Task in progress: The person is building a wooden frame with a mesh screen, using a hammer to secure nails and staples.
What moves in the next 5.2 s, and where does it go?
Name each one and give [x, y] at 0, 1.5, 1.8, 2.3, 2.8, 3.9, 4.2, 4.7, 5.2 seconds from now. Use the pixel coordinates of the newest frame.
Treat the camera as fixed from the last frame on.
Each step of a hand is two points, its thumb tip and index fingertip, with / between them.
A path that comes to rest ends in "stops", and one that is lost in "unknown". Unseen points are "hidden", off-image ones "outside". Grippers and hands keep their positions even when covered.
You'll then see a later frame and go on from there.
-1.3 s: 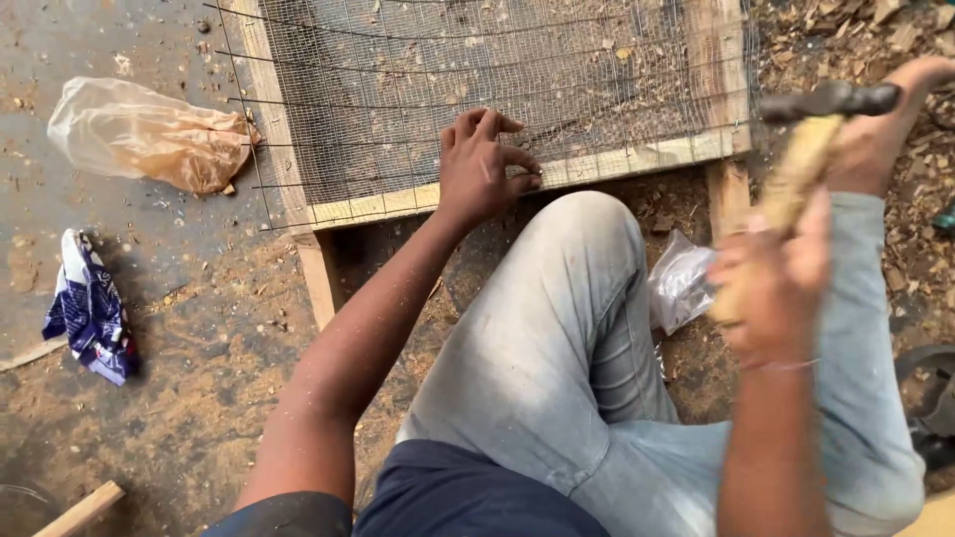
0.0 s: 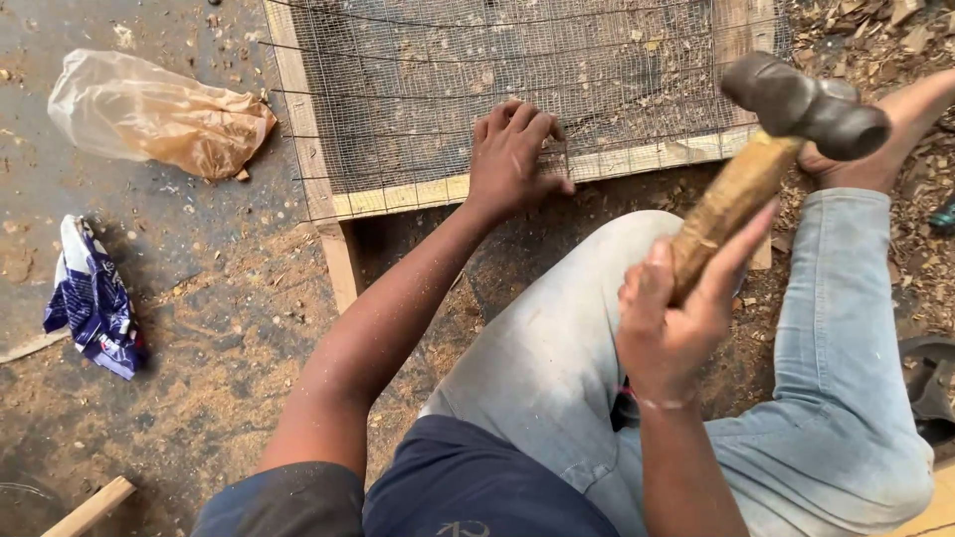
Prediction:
ball-peen hammer with wooden handle: [746, 182] [727, 193] [661, 213] [716, 183] [634, 166] [647, 261] [659, 334] [664, 344] [664, 344]
left hand: [572, 195]/[556, 137] [546, 195]/[548, 136] [541, 198]/[548, 126] [535, 191]/[548, 121] [535, 192]/[539, 107] [502, 168]/[517, 128] [504, 185]/[507, 145] [478, 188]/[475, 168] [484, 212]/[482, 164]
right hand: [649, 249]/[738, 201] [661, 241]/[727, 202] [648, 256]/[678, 199] [667, 245]/[751, 175] [657, 208]/[646, 164] [669, 302]/[663, 267] [691, 363]/[694, 340] [699, 285]/[698, 280] [695, 291]/[700, 279]

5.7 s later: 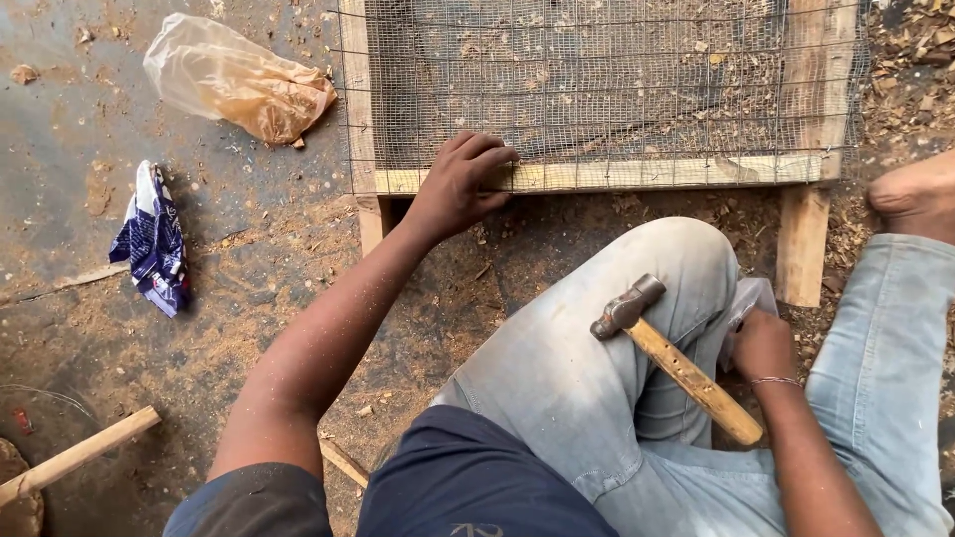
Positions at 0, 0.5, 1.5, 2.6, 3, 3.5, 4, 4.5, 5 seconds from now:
ball-peen hammer with wooden handle: [668, 358] [668, 358] [668, 358] [668, 358] [668, 358] [668, 358] [668, 358] [582, 232] [539, 220]
left hand: [507, 197]/[514, 156] [506, 197]/[513, 159] [511, 185]/[520, 151] [513, 199]/[510, 155] [511, 191]/[506, 151] [509, 176]/[506, 168] stops
right hand: [728, 326]/[738, 321] [733, 324]/[744, 314] [760, 283]/[754, 264] [525, 169]/[527, 162] [526, 168]/[528, 163] [524, 178]/[520, 164] [629, 322]/[694, 278] [562, 280]/[583, 233] [521, 274]/[564, 221]

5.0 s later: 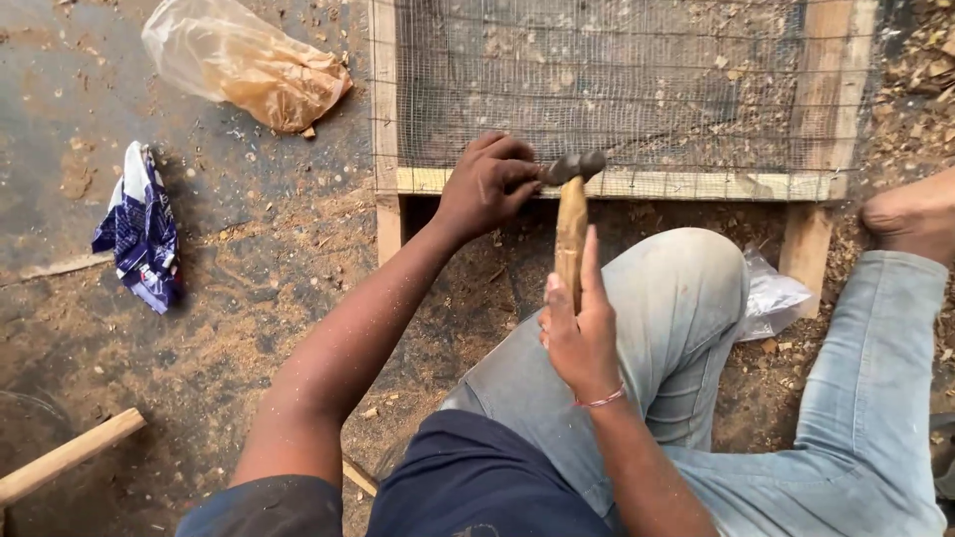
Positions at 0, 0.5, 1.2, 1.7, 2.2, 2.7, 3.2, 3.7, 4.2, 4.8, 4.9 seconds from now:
ball-peen hammer with wooden handle: [570, 231] [618, 226] [592, 235] [555, 240] [570, 240] [547, 221] [596, 223] [638, 271] [669, 375] stops
left hand: [533, 186]/[534, 177] [535, 186]/[531, 180] [525, 200]/[518, 154] [524, 196]/[515, 154] [524, 199]/[516, 144] [535, 193]/[517, 134] [522, 191]/[513, 128] [525, 195]/[519, 147] [508, 171]/[511, 145] [414, 150]/[414, 122] [424, 149]/[417, 117]
right hand: [549, 284]/[589, 232] [574, 286]/[630, 233] [562, 288]/[608, 242] [535, 283]/[580, 235] [560, 267]/[585, 222] [529, 269]/[569, 209] [578, 270]/[622, 205] [624, 319]/[663, 259] [757, 355]/[749, 335] [728, 310]/[733, 306] [727, 313]/[736, 313]

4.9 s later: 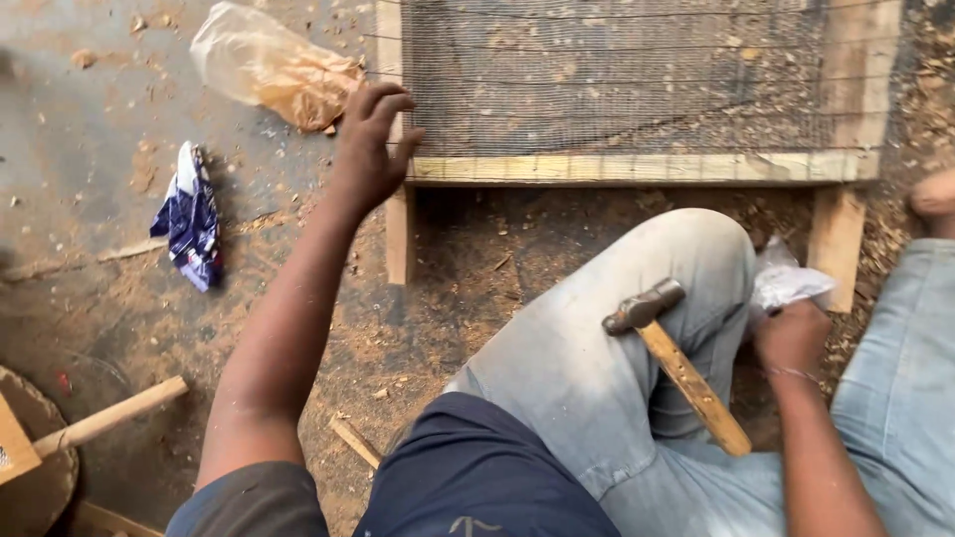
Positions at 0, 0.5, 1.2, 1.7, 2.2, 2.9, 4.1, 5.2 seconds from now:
ball-peen hammer with wooden handle: [676, 365] [676, 365] [676, 365] [672, 368] [674, 368] [489, 197] [469, 215] [481, 200]
left hand: [419, 134]/[409, 103] [507, 264]/[528, 241] [441, 167]/[466, 159] [440, 148]/[444, 145] [447, 156]/[445, 156] [436, 156]/[429, 121] [407, 143]/[394, 121] [404, 132]/[396, 110]
right hand: [758, 307]/[768, 307] [707, 336]/[709, 320] [658, 371]/[693, 327] [662, 398]/[691, 363] [664, 400]/[695, 364] [484, 250]/[516, 191] [467, 245]/[493, 184] [467, 237]/[495, 177]

